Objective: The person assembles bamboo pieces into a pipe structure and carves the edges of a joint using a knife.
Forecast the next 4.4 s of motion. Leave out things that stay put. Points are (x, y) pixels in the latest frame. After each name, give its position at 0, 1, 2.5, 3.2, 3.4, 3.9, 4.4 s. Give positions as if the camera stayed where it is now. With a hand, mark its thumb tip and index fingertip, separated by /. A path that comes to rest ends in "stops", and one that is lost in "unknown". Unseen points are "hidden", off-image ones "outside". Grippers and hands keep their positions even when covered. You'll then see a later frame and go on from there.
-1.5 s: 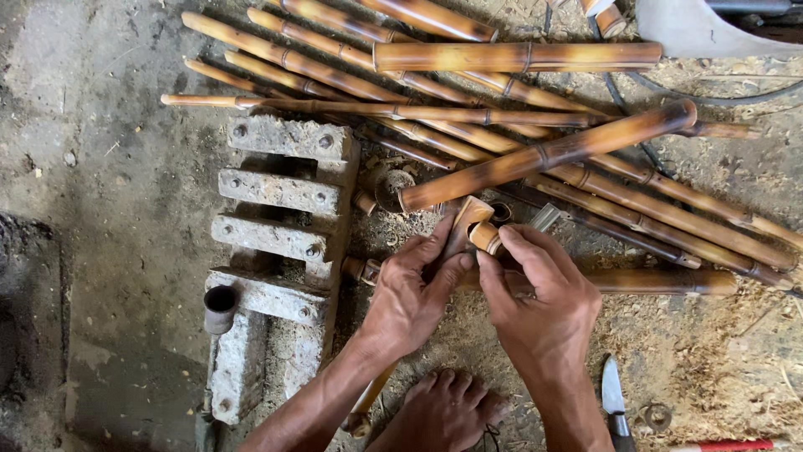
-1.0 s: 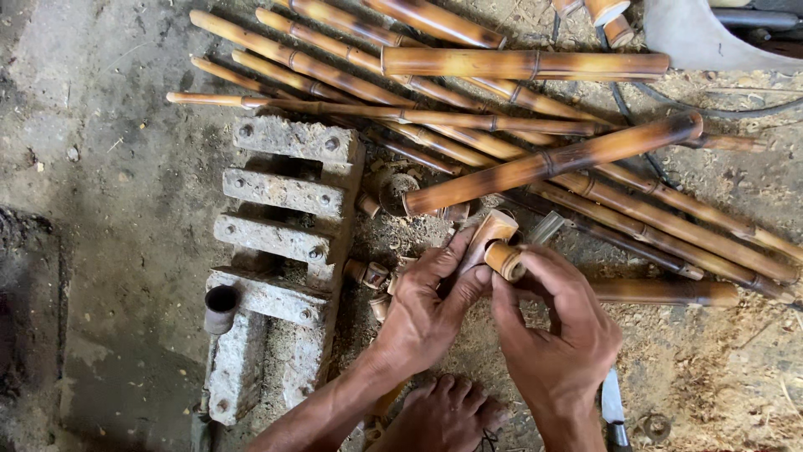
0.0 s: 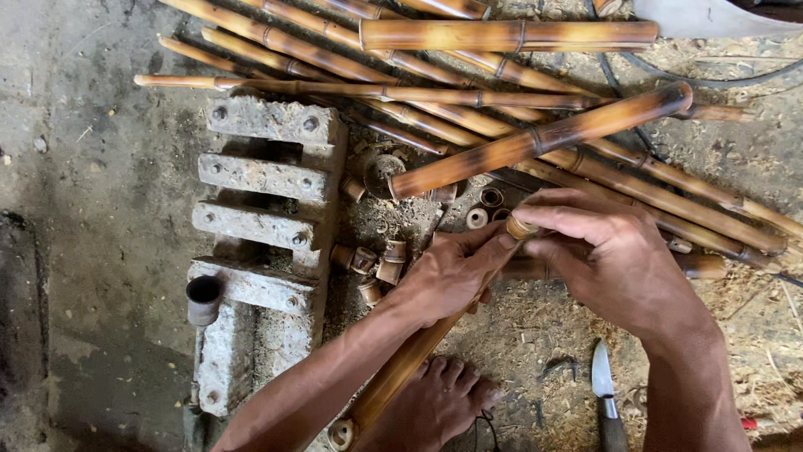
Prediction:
long bamboo tube with side hole: (433, 326) (440, 324) (462, 327) (466, 285) (466, 287) (466, 293) (449, 293)
short bamboo socket piece: (523, 225) (529, 229) (531, 214) (539, 217) (558, 225) (555, 238) (531, 240)
left hand: (510, 237)/(520, 228) (505, 250)/(508, 227) (512, 234)/(519, 220) (519, 231)/(521, 198) (528, 251)/(514, 192) (527, 259)/(512, 198) (500, 256)/(496, 204)
right hand: (529, 247)/(513, 213) (542, 244)/(525, 215) (544, 231)/(520, 197) (541, 240)/(566, 209) (565, 240)/(576, 236) (558, 260)/(575, 236) (526, 261)/(554, 240)

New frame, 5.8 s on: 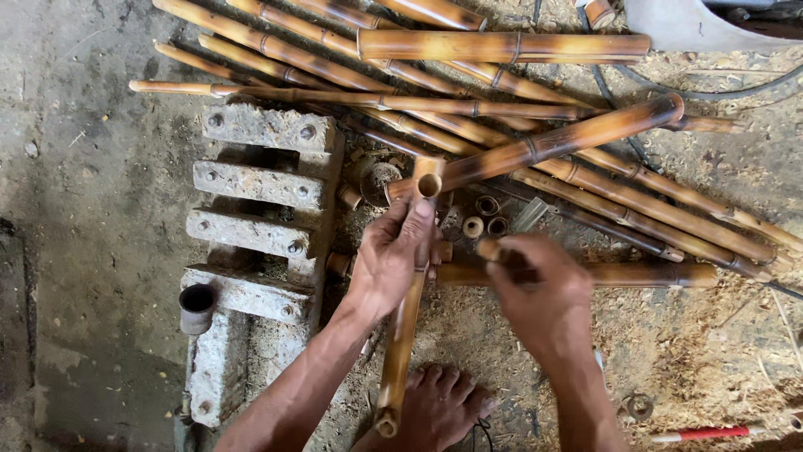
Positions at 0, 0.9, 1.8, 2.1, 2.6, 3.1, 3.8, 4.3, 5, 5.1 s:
long bamboo tube with side hole: (408, 295) (347, 268) (380, 293) (419, 308) (431, 312) (432, 315) (423, 347) (430, 341) stops
short bamboo socket piece: (491, 250) (448, 233) stops
short dark-ringed bamboo piece: (392, 258) (392, 258) (473, 248) (502, 247) (511, 243) (512, 251) (519, 242) (527, 239) stops
left hand: (422, 202)/(437, 210) (331, 173)/(355, 168) (395, 202)/(413, 197) (469, 248)/(476, 201) (486, 257)/(488, 207) (489, 261)/(491, 216) (500, 263)/(516, 273) (506, 261)/(517, 246) (510, 260)/(521, 246) (509, 263)/(499, 238)
right hand: (491, 263)/(494, 243) (469, 272)/(473, 282) (489, 271)/(480, 227) (506, 274)/(516, 225) (506, 262)/(538, 231) (502, 278)/(534, 242) (535, 241)/(510, 227) (553, 236)/(513, 229) (561, 251)/(526, 226) (562, 251)/(526, 226)

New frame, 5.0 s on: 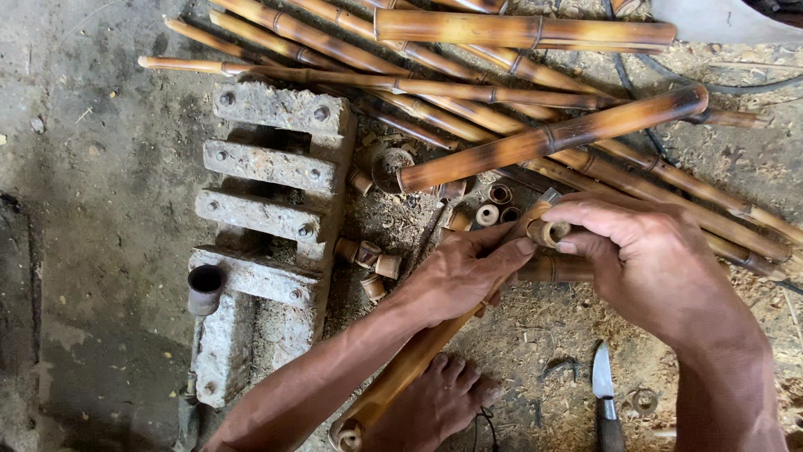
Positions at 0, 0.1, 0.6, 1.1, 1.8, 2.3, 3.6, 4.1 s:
long bamboo tube with side hole: (443, 324) (444, 322) (447, 319) (444, 317) (476, 309) (523, 292) (513, 304) (508, 304)
short dark-ringed bamboo piece: (548, 231) (549, 230) (549, 228) (546, 225) (564, 212) (594, 196) (586, 205) (583, 206)
left hand: (529, 247)/(537, 235) (527, 250)/(514, 226) (531, 244)/(523, 223) (528, 240)/(527, 224) (542, 223)/(543, 202) (571, 224)/(554, 189) (565, 223)/(571, 205) (564, 225)/(562, 208)
right hand: (581, 240)/(546, 214) (581, 239)/(545, 213) (608, 246)/(542, 211) (608, 246)/(536, 203) (620, 247)/(554, 195) (613, 191)/(584, 178) (596, 216)/(581, 189) (600, 215)/(576, 189)

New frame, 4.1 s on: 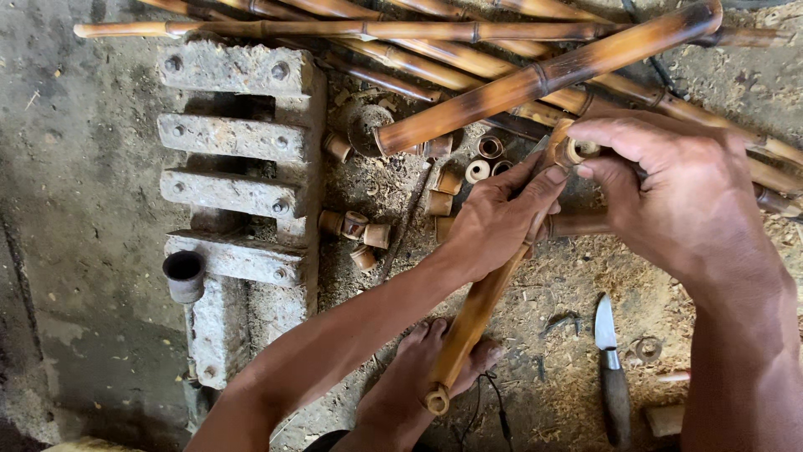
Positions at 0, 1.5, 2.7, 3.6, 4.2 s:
long bamboo tube with side hole: (499, 266) (487, 276) (477, 281) (471, 294) (465, 290)
short dark-ringed bamboo piece: (578, 149) (575, 160) (569, 165) (572, 181) (573, 189)
left hand: (557, 174)/(556, 155) (556, 183)/(570, 170) (549, 188)/(562, 198) (555, 203)/(559, 212) (542, 208)/(532, 187)
right hand: (598, 158)/(569, 131) (596, 169)/(568, 145) (581, 172)/(555, 153) (582, 192)/(558, 174) (579, 215)/(569, 173)

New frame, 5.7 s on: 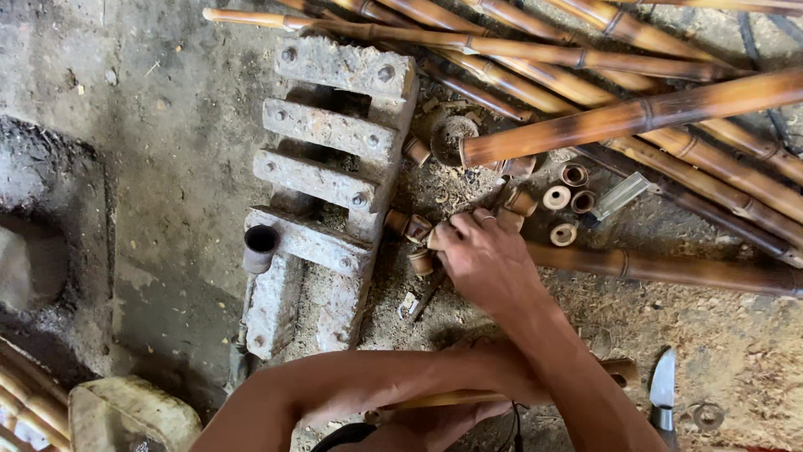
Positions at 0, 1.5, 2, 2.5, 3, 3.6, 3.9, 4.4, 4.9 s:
long bamboo tube with side hole: hidden (529, 305) (543, 301) (547, 299) (550, 299) (550, 304) (548, 303) (515, 317) (519, 317)
short pale-ended bamboo piece: (439, 237) (471, 178) stops
short flared bamboo piece: (422, 262) (699, 252) (673, 246) (668, 239) (676, 252) (694, 275) (683, 247) (657, 219) (663, 227)
right hand: (454, 244)/(452, 237) (688, 264)/(733, 229) (668, 265)/(724, 227) (664, 254)/(714, 233) (661, 268)/(718, 236) (779, 243)/(774, 247) (681, 270)/(736, 235) (682, 240)/(676, 224) (705, 237)/(680, 232)

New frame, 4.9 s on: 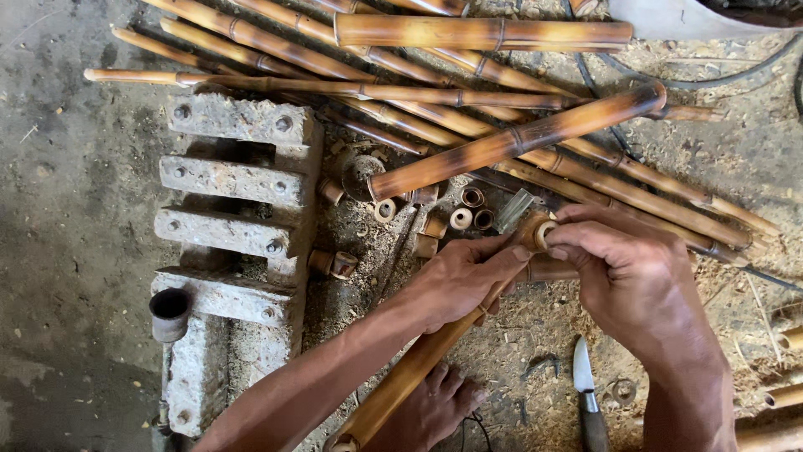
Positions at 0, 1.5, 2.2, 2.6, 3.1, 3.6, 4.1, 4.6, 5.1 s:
long bamboo tube with side hole: (438, 336) (492, 316) (491, 321) (489, 320) (486, 321) stops
short flared bamboo piece: (542, 234) (559, 219) (554, 217) (553, 219) (551, 222) (550, 222) (551, 222) (548, 223) (561, 220)
left hand: (525, 252)/(530, 270) (539, 247)/(547, 238) (540, 243)/(547, 232) (537, 245)/(532, 231) (537, 243)/(540, 237) (537, 245)/(539, 241) (535, 243)/(541, 237) (533, 243)/(538, 237) (530, 242)/(534, 235)
right hand: (566, 240)/(547, 239) (594, 223)/(568, 221) (584, 219)/(559, 221) (585, 223)/(559, 223) (584, 228)/(558, 229) (582, 224)/(558, 230) (589, 229)/(560, 230) (587, 230)/(557, 234) (594, 225)/(570, 230)

